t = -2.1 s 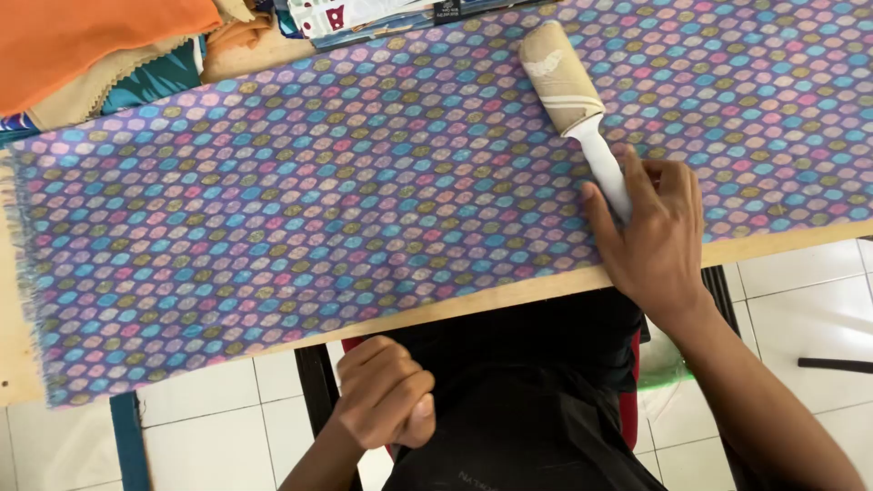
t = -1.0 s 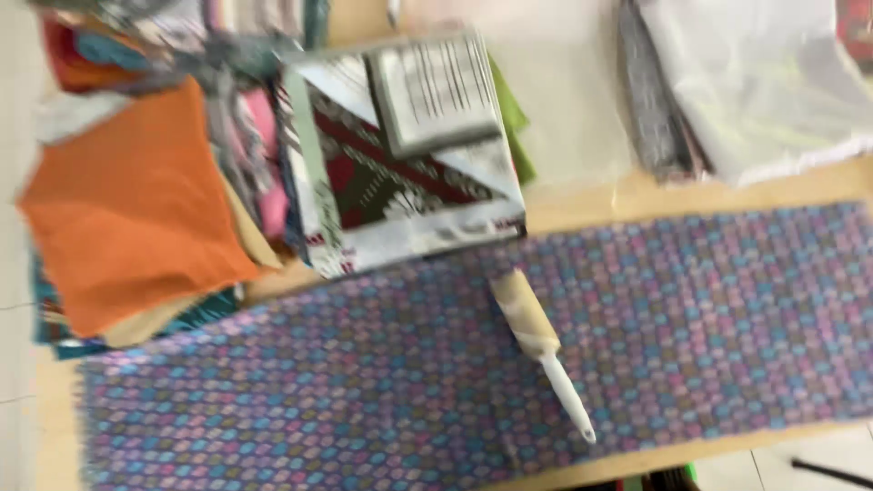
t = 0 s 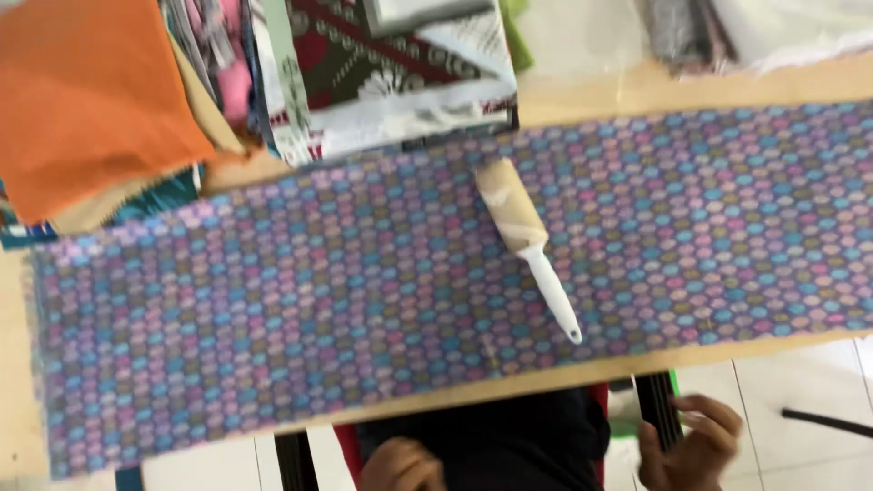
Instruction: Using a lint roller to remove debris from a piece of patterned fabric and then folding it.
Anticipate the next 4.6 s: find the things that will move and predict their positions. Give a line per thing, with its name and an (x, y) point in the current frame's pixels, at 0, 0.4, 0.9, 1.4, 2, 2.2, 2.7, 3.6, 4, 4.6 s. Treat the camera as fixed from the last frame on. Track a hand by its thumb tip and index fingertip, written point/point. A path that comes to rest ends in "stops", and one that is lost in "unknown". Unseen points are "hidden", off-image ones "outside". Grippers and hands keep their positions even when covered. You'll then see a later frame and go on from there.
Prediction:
lint roller with white handle: (527, 240) (527, 236) (408, 398) (346, 417) (440, 414) (273, 421) (323, 288) (320, 318) (439, 408) (358, 405)
left hand: (435, 463)/(429, 488) (516, 417)/(526, 409) (430, 438)/(436, 443) (365, 461)/(327, 453) (433, 464)/(399, 455) (289, 469)/(263, 481) (322, 325)/(324, 364) (322, 365)/(328, 398) (436, 453)/(412, 449) (355, 453)/(325, 453)
right hand: (653, 425)/(691, 422) (540, 304)/(561, 296) (525, 410)/(515, 400) (587, 263)/(595, 270) (586, 261)/(595, 276) (575, 270)/(579, 277) (426, 374)/(419, 365) (424, 489)/(402, 481) (557, 301)/(548, 309) (560, 299)/(563, 316)

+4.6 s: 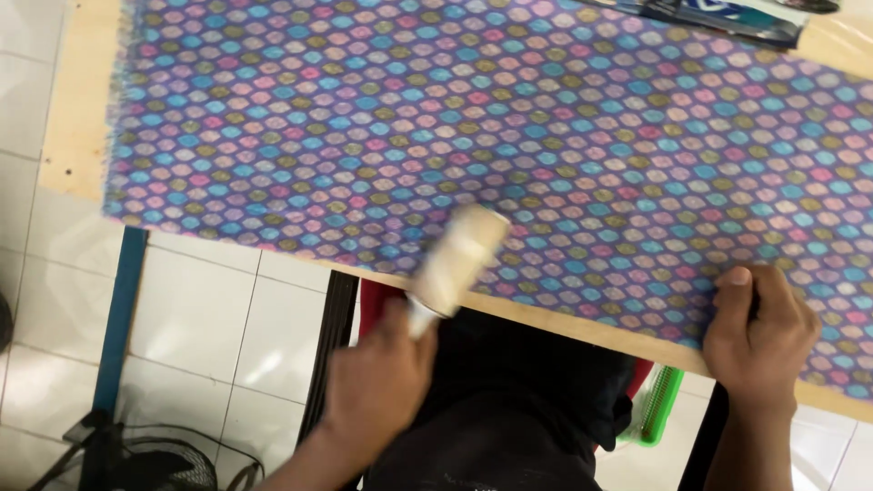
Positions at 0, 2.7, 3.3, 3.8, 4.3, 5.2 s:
lint roller with white handle: (442, 284) (116, 88) (126, 39) (225, 65) (252, 88) (720, 292)
left hand: (430, 328)/(399, 314) (172, 147)/(112, 137) (168, 99)/(128, 104) (234, 117)/(184, 110) (252, 142)/(202, 126) (730, 358)/(742, 290)

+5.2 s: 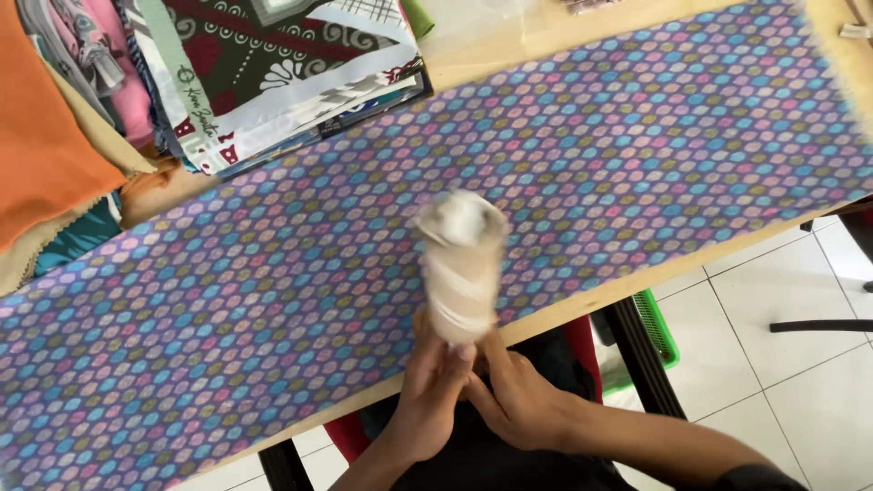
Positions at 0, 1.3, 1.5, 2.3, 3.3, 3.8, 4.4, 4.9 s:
lint roller with white handle: (461, 293) (583, 80) (460, 181) (737, 43) (839, 5) (760, 36) (801, 17) (785, 32)
left hand: (474, 345)/(466, 285) (307, 177)/(281, 136) (312, 172)/(289, 138) (325, 176)/(292, 145) (308, 202)/(275, 168) unknown
right hand: (453, 385)/(463, 348) (584, 148)/(598, 111) (524, 208)/(508, 179) (750, 96)/(774, 60) (824, 64)/(854, 29) (787, 80)/(796, 58) (815, 65)/(829, 42) (809, 78)/(833, 50)

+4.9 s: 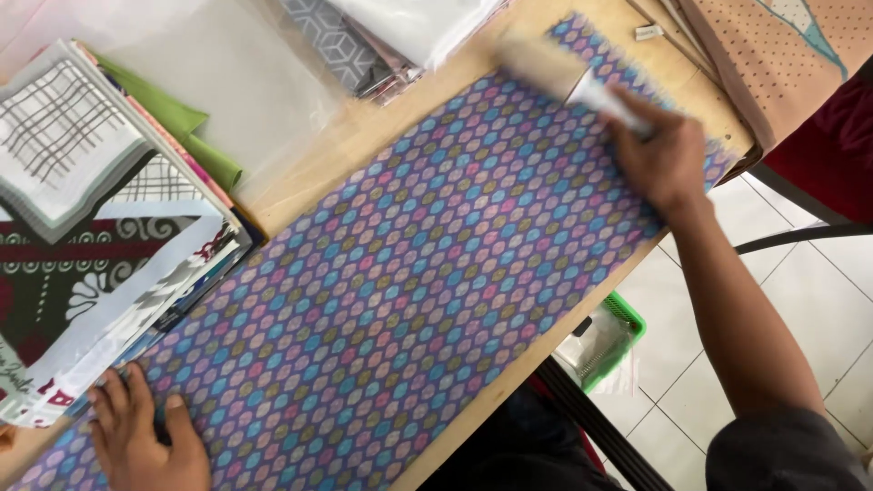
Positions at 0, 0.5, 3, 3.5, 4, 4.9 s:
lint roller with white handle: (570, 82) (584, 69) (593, 62) (615, 45) (636, 27) (622, 37)
right hand: (607, 119)/(618, 88) (607, 101)/(630, 80) (623, 88)/(638, 67) (633, 88)/(655, 64) (653, 76)/(672, 54) (645, 77)/(679, 68)

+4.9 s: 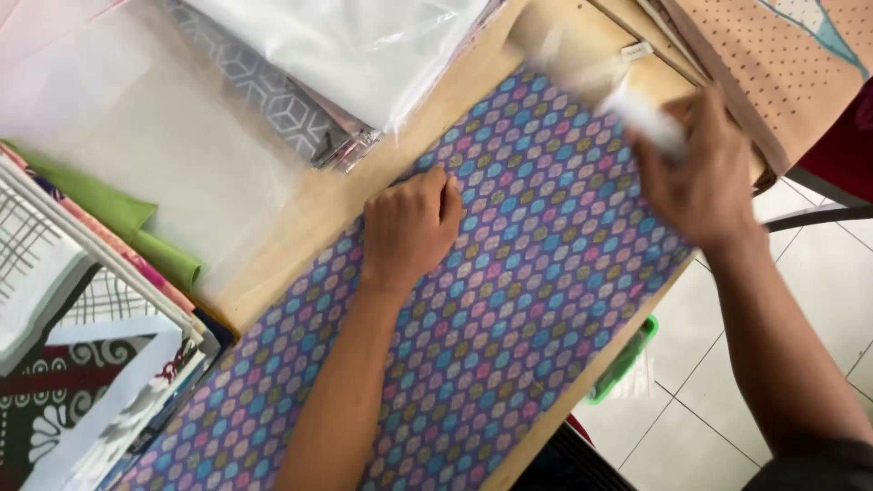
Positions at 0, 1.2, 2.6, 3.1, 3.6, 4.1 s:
lint roller with white handle: (600, 87) (578, 118) (558, 138) (636, 170) (695, 169) (732, 173)
right hand: (631, 132)/(669, 118) (603, 155)/(629, 135) (593, 166)/(616, 152) (675, 210)/(702, 189) (718, 209)/(746, 192) (749, 216)/(778, 207)

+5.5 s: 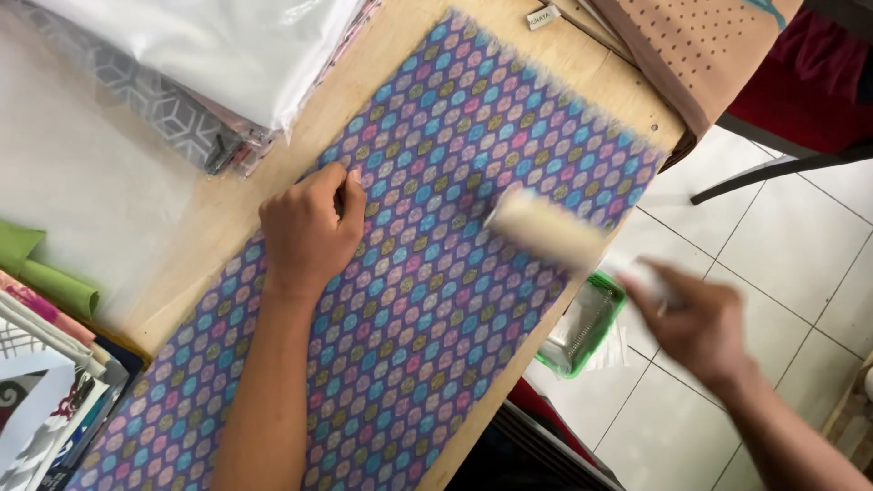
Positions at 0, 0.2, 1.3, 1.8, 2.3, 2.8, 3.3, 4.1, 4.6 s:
lint roller with white handle: (581, 247) (667, 169) (474, 323) (533, 256) (603, 239) (621, 217) (651, 158) (661, 122) (618, 171)
right hand: (624, 289)/(642, 262) (684, 235)/(704, 224) (509, 357)/(532, 326) (564, 294)/(596, 279) (640, 272)/(667, 265) (649, 257)/(692, 276) (673, 202)/(700, 223) (679, 172)/(706, 186) (639, 212)/(671, 205)

